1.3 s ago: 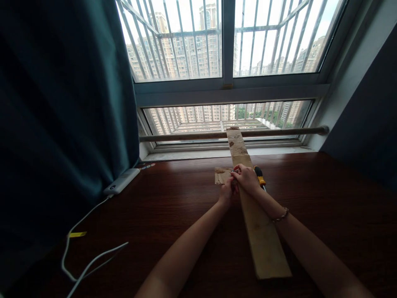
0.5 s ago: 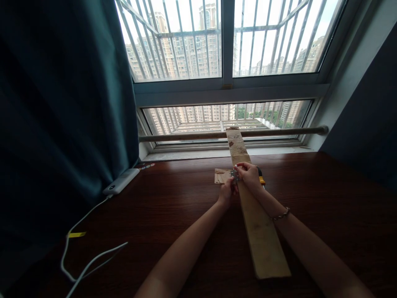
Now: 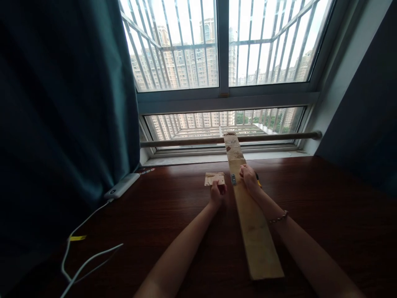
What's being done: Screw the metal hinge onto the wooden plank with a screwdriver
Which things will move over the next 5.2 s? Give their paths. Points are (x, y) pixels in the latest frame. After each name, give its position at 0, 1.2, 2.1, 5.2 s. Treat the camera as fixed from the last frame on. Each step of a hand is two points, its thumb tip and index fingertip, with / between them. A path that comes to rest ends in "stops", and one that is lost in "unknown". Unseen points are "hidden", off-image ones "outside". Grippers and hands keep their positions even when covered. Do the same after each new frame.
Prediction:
small flat wood piece: (215, 179) (160, 199) (155, 198) (155, 198)
left hand: (218, 179)/(224, 186) (163, 198)/(150, 197) (234, 211)/(235, 209) (185, 191)/(187, 186)

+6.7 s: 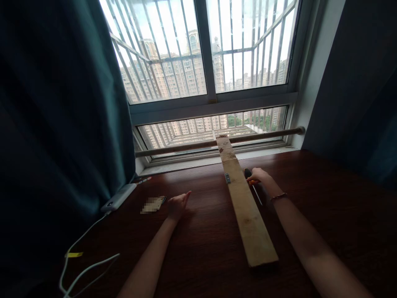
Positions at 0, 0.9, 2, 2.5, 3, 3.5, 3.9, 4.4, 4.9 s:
black and yellow screwdriver: (250, 178) (229, 171) (193, 160) (201, 160) (204, 160) (208, 157) stops
left hand: (189, 194)/(185, 203) (207, 184)/(214, 185) (197, 149)/(196, 156) (206, 151)/(205, 156) (212, 154)/(209, 157) (217, 155)/(213, 153) stops
right hand: (248, 182)/(253, 179) (228, 176)/(236, 182) (238, 174)/(231, 179) stops

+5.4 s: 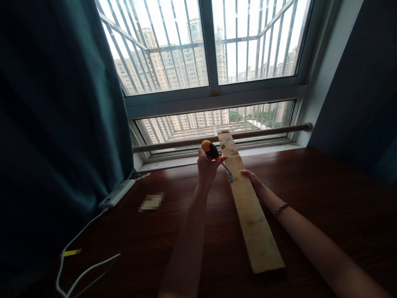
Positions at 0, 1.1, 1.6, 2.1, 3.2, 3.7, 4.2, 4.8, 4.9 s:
black and yellow screwdriver: (213, 153) (217, 151) (214, 153) (216, 154) (205, 150) (210, 153) (214, 153) stops
left hand: (225, 157)/(211, 151) (229, 159)/(221, 152) (225, 157)/(222, 153) (227, 158)/(223, 153) (217, 152)/(206, 145) (221, 157)/(213, 151) (225, 158)/(218, 153) stops

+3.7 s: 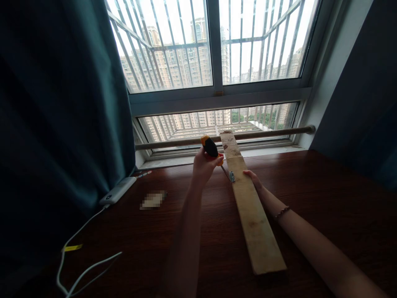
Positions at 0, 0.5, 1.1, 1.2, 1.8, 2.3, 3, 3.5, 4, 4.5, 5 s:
black and yellow screwdriver: (213, 152) (218, 153) (217, 153) (217, 153) (217, 156) (220, 157) (221, 157) (219, 154) (216, 156) (206, 154) (212, 179)
left hand: (225, 157)/(216, 151) (229, 158)/(221, 153) (227, 158)/(220, 153) (227, 158)/(220, 153) (226, 163)/(220, 157) (228, 164)/(225, 158) (229, 165)/(225, 160) (227, 160)/(220, 157) (225, 165)/(219, 152) (214, 151)/(206, 148) (217, 168)/(216, 170)

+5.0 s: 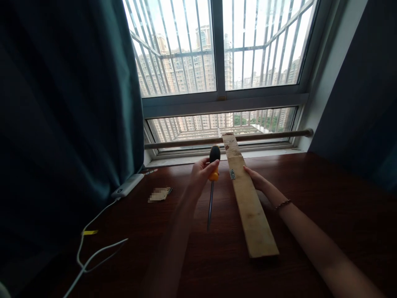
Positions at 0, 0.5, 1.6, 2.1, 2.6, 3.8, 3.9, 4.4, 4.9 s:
black and yellow screwdriver: (214, 169) (228, 218) (223, 209) (190, 198) stops
left hand: (219, 161)/(218, 164) (235, 205)/(239, 213) (228, 197)/(227, 204) (194, 190)/(189, 195) (190, 193)/(184, 197) (233, 169)/(232, 165) (233, 169)/(233, 166) (233, 171)/(233, 170) (232, 170)/(232, 170)
right hand: (242, 168)/(237, 174) (249, 219)/(230, 207) (241, 242)/(232, 219) (241, 249)/(233, 230) (242, 250)/(233, 231) (242, 171)/(234, 175) stops

